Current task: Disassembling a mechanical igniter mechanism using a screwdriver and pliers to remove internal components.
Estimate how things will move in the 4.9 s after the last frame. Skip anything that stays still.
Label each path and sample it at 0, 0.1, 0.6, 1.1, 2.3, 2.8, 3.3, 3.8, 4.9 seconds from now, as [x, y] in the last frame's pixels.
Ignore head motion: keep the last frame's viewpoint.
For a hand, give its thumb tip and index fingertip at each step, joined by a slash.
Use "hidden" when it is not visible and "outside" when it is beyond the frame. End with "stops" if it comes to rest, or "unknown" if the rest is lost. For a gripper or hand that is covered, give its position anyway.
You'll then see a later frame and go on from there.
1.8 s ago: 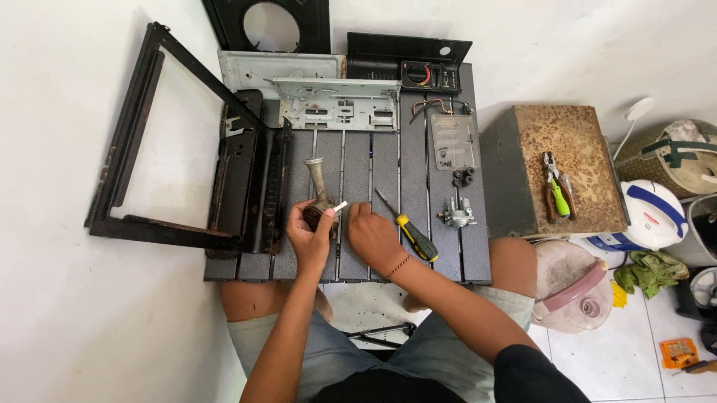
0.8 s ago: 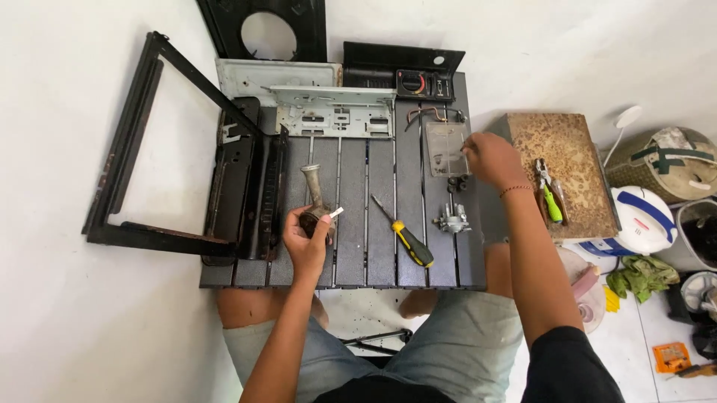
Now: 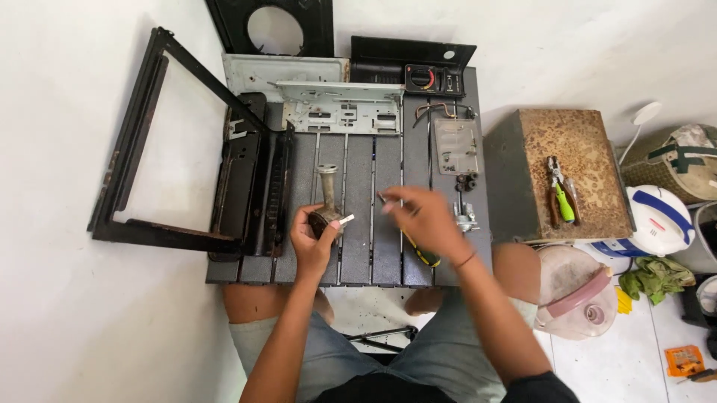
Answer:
metal stove burner with tube: [328, 207] [330, 208] [334, 207] [327, 208] [328, 208] [327, 207] [325, 209] [362, 230] [418, 145]
white ceramic igniter electrode: [346, 219] [347, 223] [358, 225] [370, 230] hidden hidden hidden hidden hidden
left hand: [340, 220]/[326, 208] [341, 224]/[327, 209] [352, 231]/[329, 205] [346, 227]/[324, 205] [348, 229]/[326, 205] [345, 228]/[324, 205] [338, 233]/[320, 208] [360, 236]/[351, 222] [363, 230]/[355, 226]
right hand: [387, 206]/[380, 193] [356, 229]/[345, 209] [359, 231]/[356, 221] [365, 232]/[366, 225] [357, 251]/[355, 247] [364, 239]/[362, 235] [353, 218]/[346, 235] [369, 211]/[383, 241] [414, 161]/[425, 173]

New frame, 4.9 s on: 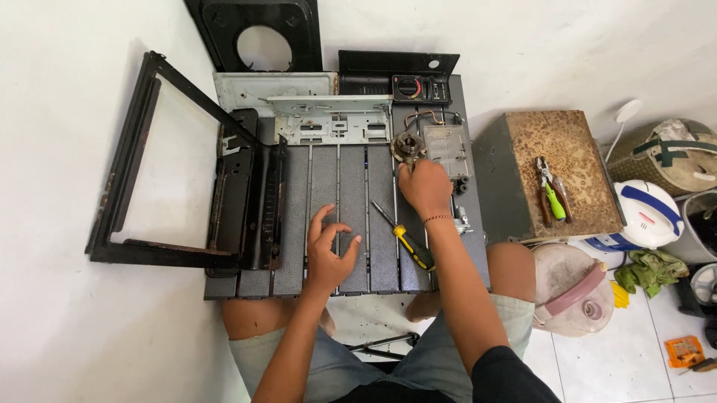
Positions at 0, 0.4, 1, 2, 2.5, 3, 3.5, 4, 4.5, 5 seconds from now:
white ceramic igniter electrode: hidden hidden hidden [416, 148] [430, 122] [454, 150] [462, 171] stops
right hand: [404, 168]/[416, 179] [411, 160]/[422, 172] [462, 154]/[458, 145] [419, 154]/[417, 145] [435, 130]/[434, 121] [459, 154]/[456, 146] [469, 169]/[465, 162] [470, 168]/[457, 166] [472, 164]/[457, 166] [479, 168]/[466, 173]

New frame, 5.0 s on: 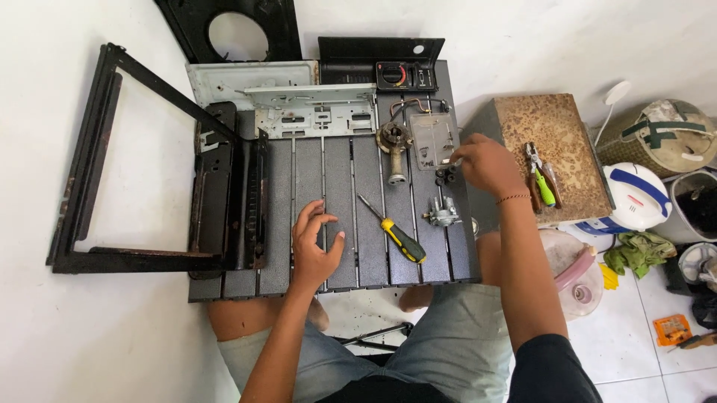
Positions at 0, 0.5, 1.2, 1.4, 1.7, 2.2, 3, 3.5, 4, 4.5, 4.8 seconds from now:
silver gas valve assembly: [441, 214] [441, 214] [441, 214] [441, 214] [441, 214] [441, 214] [441, 214] [444, 213] [428, 224] [340, 239] [326, 228]
left hand: [341, 235]/[337, 223] [341, 236]/[337, 224] [341, 235]/[336, 223] [342, 235]/[337, 223] [341, 235]/[336, 224] [342, 235]/[337, 223] [341, 235]/[336, 223] [342, 235]/[337, 223] [398, 275]/[388, 222] [357, 252]/[340, 229] [331, 237]/[320, 213]
right hand: [466, 156]/[453, 162] [465, 161]/[451, 161] [459, 158]/[444, 161] [458, 159]/[442, 163] [463, 157]/[453, 161] [457, 152]/[443, 152] [461, 161]/[449, 160] [423, 219]/[454, 200] [409, 230]/[435, 215] [383, 237]/[397, 220] [395, 244]/[399, 232]

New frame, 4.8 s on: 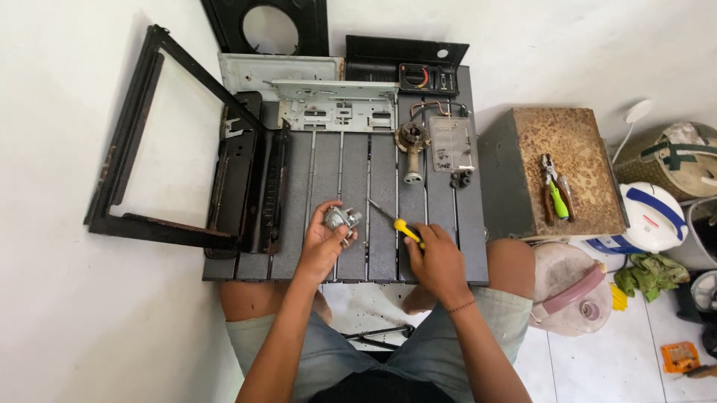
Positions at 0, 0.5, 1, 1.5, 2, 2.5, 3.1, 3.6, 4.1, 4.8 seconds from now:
yellow and black screwdriver: [406, 229] [404, 254] [399, 257] [403, 258] [414, 254] [410, 249] [412, 242] stops
silver gas valve assembly: [341, 219] [336, 225] [338, 227] [339, 228] [350, 235] [346, 235] stops
left hand: [346, 227]/[336, 204] [342, 237]/[334, 209] [352, 242]/[338, 212] [352, 245]/[339, 215] [360, 248]/[353, 223] [360, 246]/[348, 229] stops
right hand: [408, 239]/[413, 228] [401, 257]/[394, 244] [397, 261]/[392, 248] [401, 259]/[394, 248] [415, 248]/[418, 268] [409, 245]/[413, 265] [419, 231]/[434, 252] [414, 249]/[420, 247] [413, 251]/[415, 241] [415, 244]/[417, 242]

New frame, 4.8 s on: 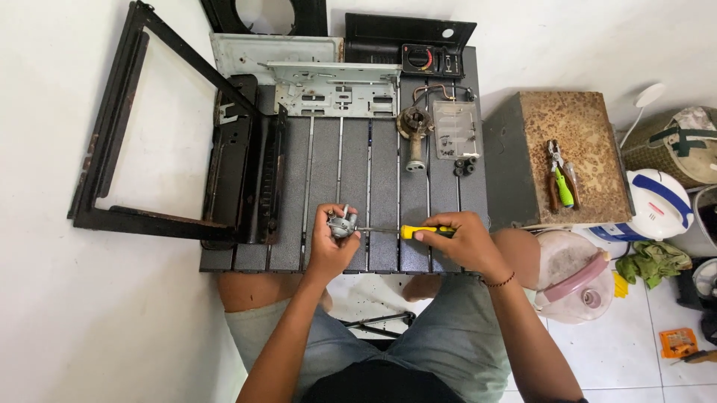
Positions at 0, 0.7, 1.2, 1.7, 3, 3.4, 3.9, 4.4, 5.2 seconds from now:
yellow and black screwdriver: [412, 232] [411, 228] [412, 232] [412, 235] [411, 234] [414, 233] [424, 210] stops
right hand: [416, 236]/[419, 234] [416, 237]/[420, 220] [415, 238]/[423, 232] [416, 233]/[426, 250] [415, 247]/[420, 227] [417, 244]/[416, 225] [418, 220]/[426, 196] [363, 228]/[358, 233] [366, 231]/[366, 224]

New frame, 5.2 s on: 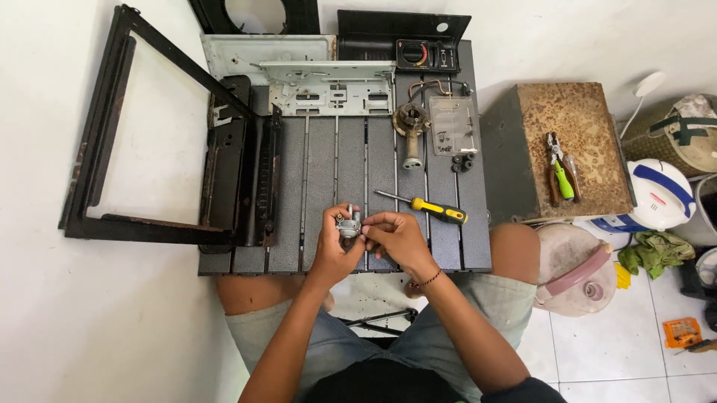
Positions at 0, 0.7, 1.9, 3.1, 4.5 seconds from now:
small valve screw: [362, 228] [399, 220] hidden hidden hidden
left hand: [364, 239]/[350, 223] [359, 235]/[340, 218] [360, 235]/[342, 217] [350, 221]/[353, 202] [362, 234]/[351, 198]
right hand: [364, 230]/[364, 223] [400, 224]/[396, 216] [455, 131]/[456, 129] [364, 228]/[367, 217] [361, 231]/[365, 220]

